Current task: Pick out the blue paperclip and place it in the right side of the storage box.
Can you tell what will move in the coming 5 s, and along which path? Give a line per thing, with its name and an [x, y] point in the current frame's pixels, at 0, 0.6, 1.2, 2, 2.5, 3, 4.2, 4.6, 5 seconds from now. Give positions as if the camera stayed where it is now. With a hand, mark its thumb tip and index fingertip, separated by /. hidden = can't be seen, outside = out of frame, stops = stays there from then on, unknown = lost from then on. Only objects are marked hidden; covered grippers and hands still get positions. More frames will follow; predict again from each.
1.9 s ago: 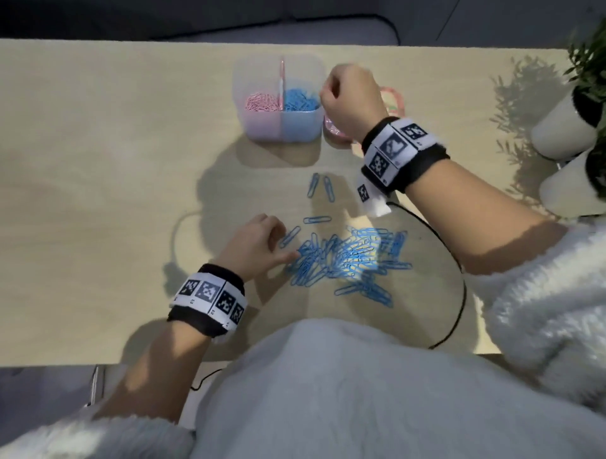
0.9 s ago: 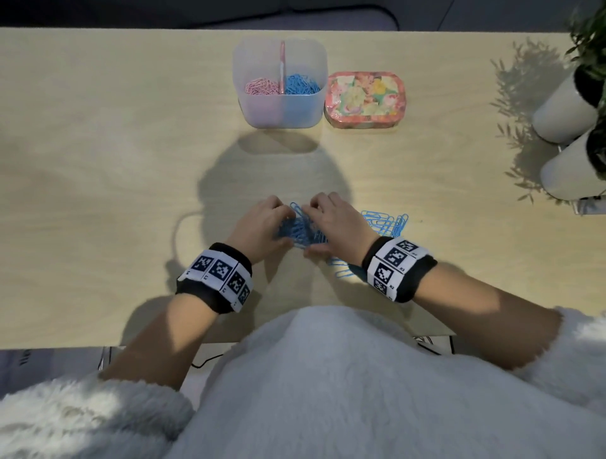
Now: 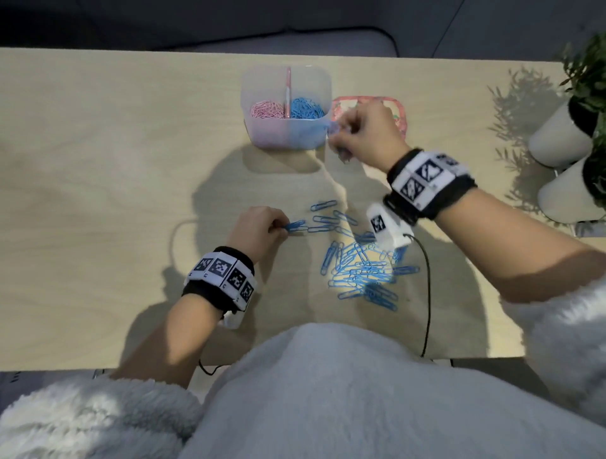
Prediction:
bunch of blue paperclips: [294, 226] [280, 146] hidden hidden hidden hidden hidden hidden hidden
bunch of blue paperclips: hidden hidden hidden [350, 238] [351, 235] [340, 231] hidden hidden hidden
bunch of blue paperclips: hidden hidden hidden [322, 241] [322, 242] [316, 228] [309, 90] hidden hidden
bunch of blue paperclips: hidden hidden hidden hidden hidden hidden [347, 245] [347, 245] [334, 237]
left hand: [285, 232]/[288, 226] [289, 130]/[290, 125] [317, 90]/[320, 92] [326, 273]/[316, 206] [328, 274]/[319, 213] [316, 237]/[317, 221] [310, 99]/[303, 93] [321, 99]/[319, 98] [302, 250]/[302, 229]
right hand: [336, 137]/[337, 146] [323, 73]/[310, 75] [393, 267]/[402, 231] [362, 277]/[379, 217] [342, 251]/[355, 211] [350, 231]/[342, 226] [367, 155]/[364, 169] [365, 274]/[381, 236] [330, 256]/[339, 222]

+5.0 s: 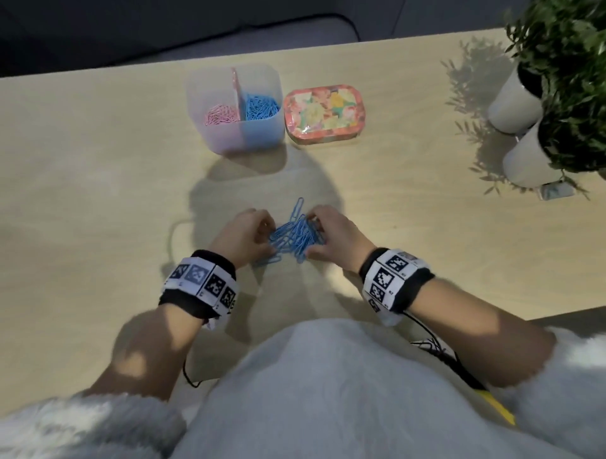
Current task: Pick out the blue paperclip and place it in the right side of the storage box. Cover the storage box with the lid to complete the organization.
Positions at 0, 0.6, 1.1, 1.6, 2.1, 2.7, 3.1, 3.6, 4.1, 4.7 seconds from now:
bunch of blue paperclips: [306, 235] [296, 232] [299, 167] [264, 95] hidden hidden hidden hidden hidden hidden
bunch of blue paperclips: [280, 238] [278, 233] [283, 228] [284, 222] [254, 90] hidden hidden hidden hidden hidden
few blue paperclips: hidden hidden [291, 243] [291, 243] [291, 243] [291, 243] [297, 246] [278, 196] hidden hidden
few blue paperclips: hidden hidden [337, 256] [337, 256] [337, 256] [333, 254] [321, 244] [310, 240] [323, 168] hidden
single blue paperclip: hidden hidden [303, 226] [303, 226] [303, 226] [303, 226] [303, 226] [310, 240] [324, 168] hidden
left hand: [274, 252]/[272, 231] [282, 240]/[281, 229] [272, 229]/[269, 224] [268, 224]/[266, 223] [260, 104]/[245, 107] [290, 189]/[286, 185] [292, 249]/[286, 244] [271, 198]/[270, 193] [248, 75]/[242, 81] [189, 100]/[205, 99]
right hand: [303, 254]/[308, 218] [297, 234]/[295, 228] [301, 177]/[307, 180] [257, 85]/[268, 89] [328, 147]/[322, 158] [333, 259]/[339, 249] [326, 245]/[324, 241] [324, 236]/[317, 237] [323, 170]/[324, 173] [331, 77]/[346, 75]

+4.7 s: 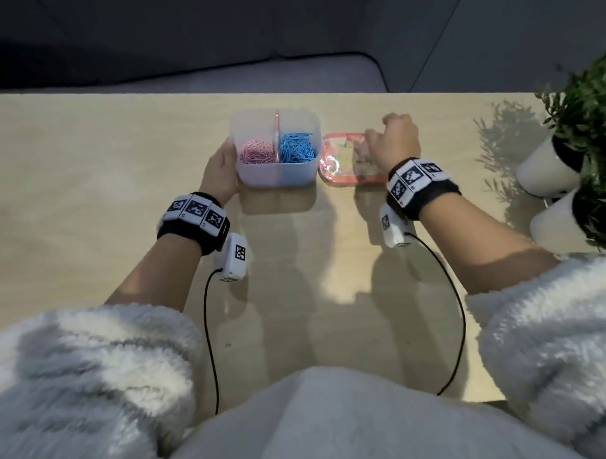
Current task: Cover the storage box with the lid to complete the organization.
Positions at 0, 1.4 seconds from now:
floral lid: [356, 158] [292, 160]
translucent divided storage box: [276, 148] [292, 188]
left hand: [232, 138]/[246, 137] [253, 147]/[247, 146]
right hand: [370, 128]/[383, 126] [330, 146]/[345, 134]

